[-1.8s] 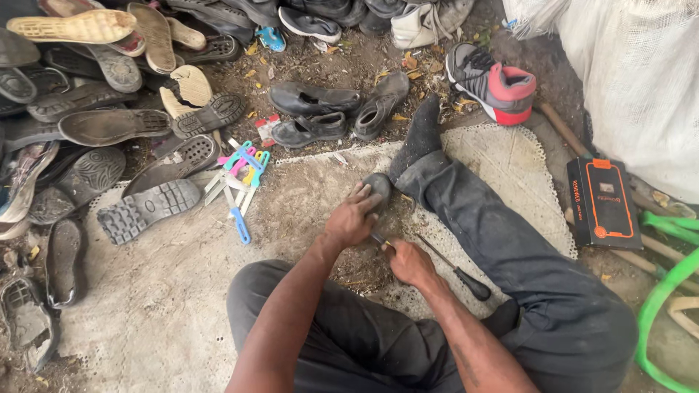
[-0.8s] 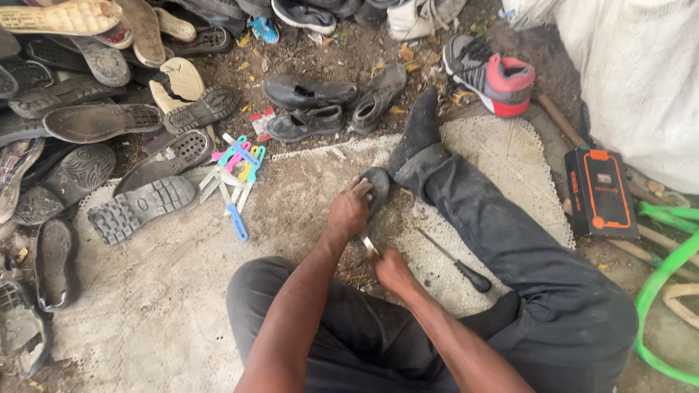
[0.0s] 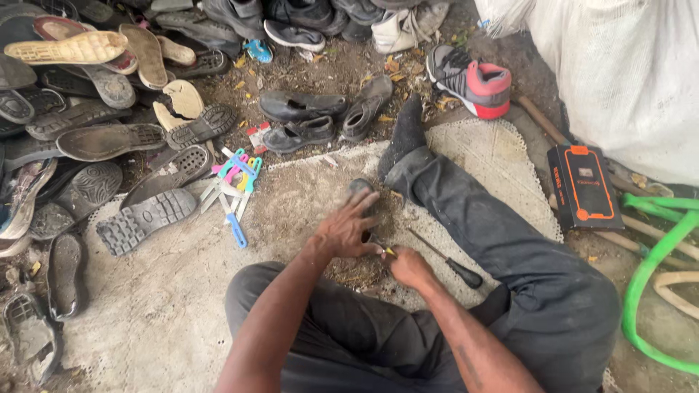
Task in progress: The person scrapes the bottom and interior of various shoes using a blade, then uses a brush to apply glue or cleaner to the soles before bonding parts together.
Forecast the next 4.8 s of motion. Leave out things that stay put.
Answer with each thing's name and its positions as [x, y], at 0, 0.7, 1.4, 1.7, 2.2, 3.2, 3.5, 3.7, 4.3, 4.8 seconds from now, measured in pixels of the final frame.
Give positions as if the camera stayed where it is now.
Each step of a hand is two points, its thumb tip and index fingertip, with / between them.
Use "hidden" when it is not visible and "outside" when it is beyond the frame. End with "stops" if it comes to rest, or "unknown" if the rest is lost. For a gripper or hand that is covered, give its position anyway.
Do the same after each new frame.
yellow-handled knife: [388, 252] [388, 237] [377, 260] [375, 251] [373, 244] [383, 241] [375, 256] [381, 249] [380, 237] [376, 245]
small dusty black shoe (upper): [360, 207] [359, 201] [358, 200] [362, 202] [358, 198] [346, 221] [348, 220] [351, 215] [351, 209] [349, 208]
left hand: [383, 249]/[376, 214] [382, 225]/[375, 222] [384, 220]/[381, 216] [384, 216]/[380, 214] [384, 212]/[380, 208] [376, 207]/[374, 214] [369, 197]/[368, 205] [361, 192]/[362, 194] [372, 209]/[367, 207] [365, 198]/[361, 198]
right hand: [383, 253]/[388, 256] [384, 239]/[386, 248] [374, 267]/[374, 284] [369, 251]/[369, 270] [370, 247]/[367, 258] [381, 251]/[376, 262] [373, 260]/[373, 266] [375, 252]/[378, 259] [382, 247]/[385, 251] [375, 254]/[379, 254]

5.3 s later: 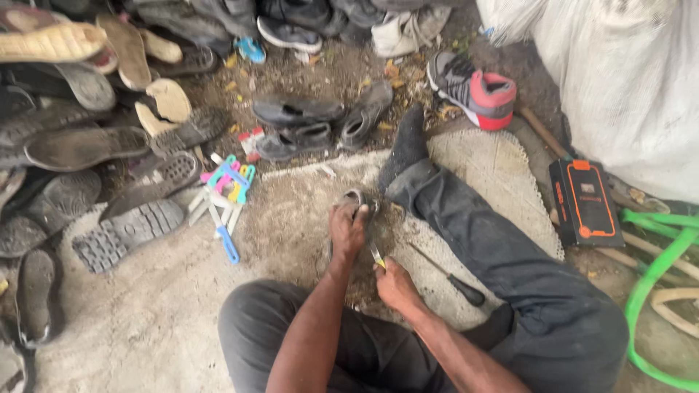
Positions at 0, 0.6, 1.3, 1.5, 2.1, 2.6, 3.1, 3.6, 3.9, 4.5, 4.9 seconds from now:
yellow-handled knife: [378, 258] [370, 260] [376, 258] [377, 261] [356, 310] [399, 273] [386, 265] [387, 262] [379, 289] [382, 246] [376, 248]
small dusty black shoe (upper): [352, 221] [351, 223] [352, 225] [353, 226] [352, 221] [351, 229] [342, 233] [343, 233] [343, 233] [345, 231] [340, 235]
left hand: [365, 211]/[362, 211] [365, 207]/[361, 215] [372, 211]/[355, 212] [371, 213]/[358, 216] [366, 202]/[352, 209] [352, 215]/[322, 220] [375, 258]/[370, 232] [376, 229]/[367, 230] [374, 222]/[366, 227] [360, 211]/[339, 216] [381, 222]/[355, 207]
right hand: [376, 264]/[378, 265] [373, 273]/[371, 272] [377, 263]/[375, 271] [374, 265]/[378, 281] [353, 317]/[353, 334] [400, 289]/[402, 301] [388, 274]/[392, 283] [384, 266]/[390, 274] [378, 298]/[380, 307] [383, 258]/[382, 264] [375, 252]/[379, 258]

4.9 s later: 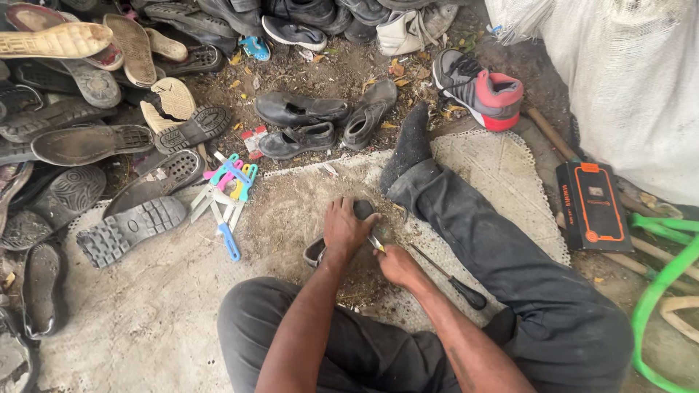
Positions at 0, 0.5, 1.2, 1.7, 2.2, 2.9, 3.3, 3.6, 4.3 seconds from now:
yellow-handled knife: [377, 245] [364, 259] [355, 275] [395, 282] [385, 260] [381, 226] [391, 230] [395, 270] [385, 255]
small dusty black shoe (upper): [341, 230] [340, 228] [342, 232] [336, 209] [294, 233] [302, 237] [304, 234] [284, 208] hidden
left hand: [381, 218]/[356, 203] [382, 214]/[356, 201] [378, 211]/[352, 204] [331, 193]/[331, 190] [333, 219]/[326, 219] [365, 247]/[338, 197] [335, 217]/[337, 214] [286, 202]/[286, 198] [203, 357]/[204, 353]
right hand: [375, 249]/[380, 255] [363, 265]/[357, 270] [355, 285]/[358, 298] [402, 304]/[404, 310] [388, 269]/[390, 251] [392, 243]/[388, 226] [399, 248]/[396, 226] [406, 291]/[403, 267] [394, 273]/[392, 253]

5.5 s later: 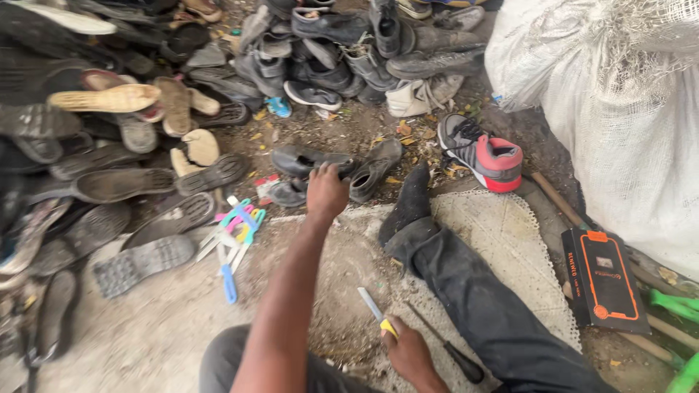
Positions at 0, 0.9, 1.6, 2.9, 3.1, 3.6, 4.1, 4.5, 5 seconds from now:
yellow-handled knife: [378, 313] [377, 308] [379, 307] [344, 270] [354, 289] [355, 292] [352, 313] [364, 308] [358, 295]
black leather shoe with buckle strap: [311, 163] [326, 254] [323, 256] [332, 262] [335, 264] [337, 260] [335, 259] [332, 264] [333, 270]
left hand: [346, 181]/[337, 169] [316, 313]/[308, 298] [326, 277]/[327, 267] [340, 284]/[337, 274] [339, 278]/[338, 274] [331, 281]/[336, 268] [332, 275]/[334, 264] [347, 276]/[343, 278] [354, 271]/[348, 262]
right hand: [384, 332]/[388, 318] [384, 327]/[384, 316] [386, 327]/[385, 312] [353, 287]/[347, 268] [370, 307]/[364, 283] [360, 305]/[359, 297] [352, 316]/[351, 311] [369, 316]/[363, 304] [358, 302]/[357, 293]

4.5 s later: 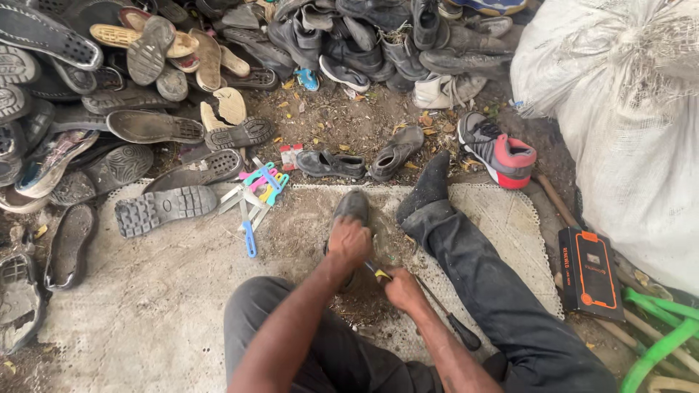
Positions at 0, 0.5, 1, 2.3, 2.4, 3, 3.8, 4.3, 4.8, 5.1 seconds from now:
yellow-handled knife: [378, 272] [371, 261] [371, 268] [374, 290] [374, 290] [378, 294] [379, 280] [373, 274] [387, 276] [391, 286]
black leather shoe with buckle strap: [348, 231] [346, 237] [347, 237] [331, 235] [330, 238] [327, 238] [322, 236] [330, 232] [373, 228] [371, 229]
left hand: [366, 241]/[361, 243] [369, 240]/[364, 232] [371, 241]/[370, 238] [363, 274]/[336, 269] [366, 265]/[365, 247] [371, 253]/[369, 247] [372, 272]/[374, 264] [359, 276]/[360, 274] [375, 267]/[375, 268] [384, 272]/[384, 266]
right hand: [382, 279]/[377, 268] [372, 266]/[370, 260] [370, 272]/[371, 259] [372, 296]/[373, 283] [375, 299]/[372, 290] [381, 309]/[382, 303] [379, 286]/[374, 283] [377, 286]/[373, 274] [389, 282]/[387, 286] [392, 291]/[389, 288]

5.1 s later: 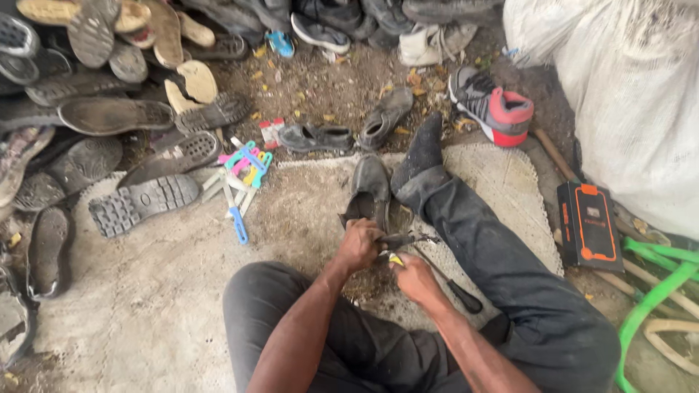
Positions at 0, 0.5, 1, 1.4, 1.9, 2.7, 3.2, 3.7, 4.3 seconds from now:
yellow-handled knife: [393, 259] [390, 259] [386, 268] [393, 260] [388, 274] [398, 249] [396, 258] [385, 258] [400, 246]
black leather shoe with buckle strap: [368, 203] [359, 202] [345, 208] [343, 215] [342, 211] [344, 216] [345, 223] [347, 223] [355, 228]
left hand: [385, 245]/[384, 239] [384, 244]/[393, 240] [390, 238]/[397, 228] [401, 248]/[406, 245] [392, 231]/[397, 223] [394, 239]/[396, 234] [397, 235]/[392, 229] [393, 216]/[390, 218] [391, 222]/[391, 217]
right hand: [394, 264]/[392, 261] [394, 264]/[397, 255] [388, 276]/[384, 268] [390, 266]/[390, 266] [389, 286]/[388, 278] [396, 257]/[395, 248] [393, 267]/[397, 270] [383, 266]/[385, 265] [398, 251]/[400, 242]

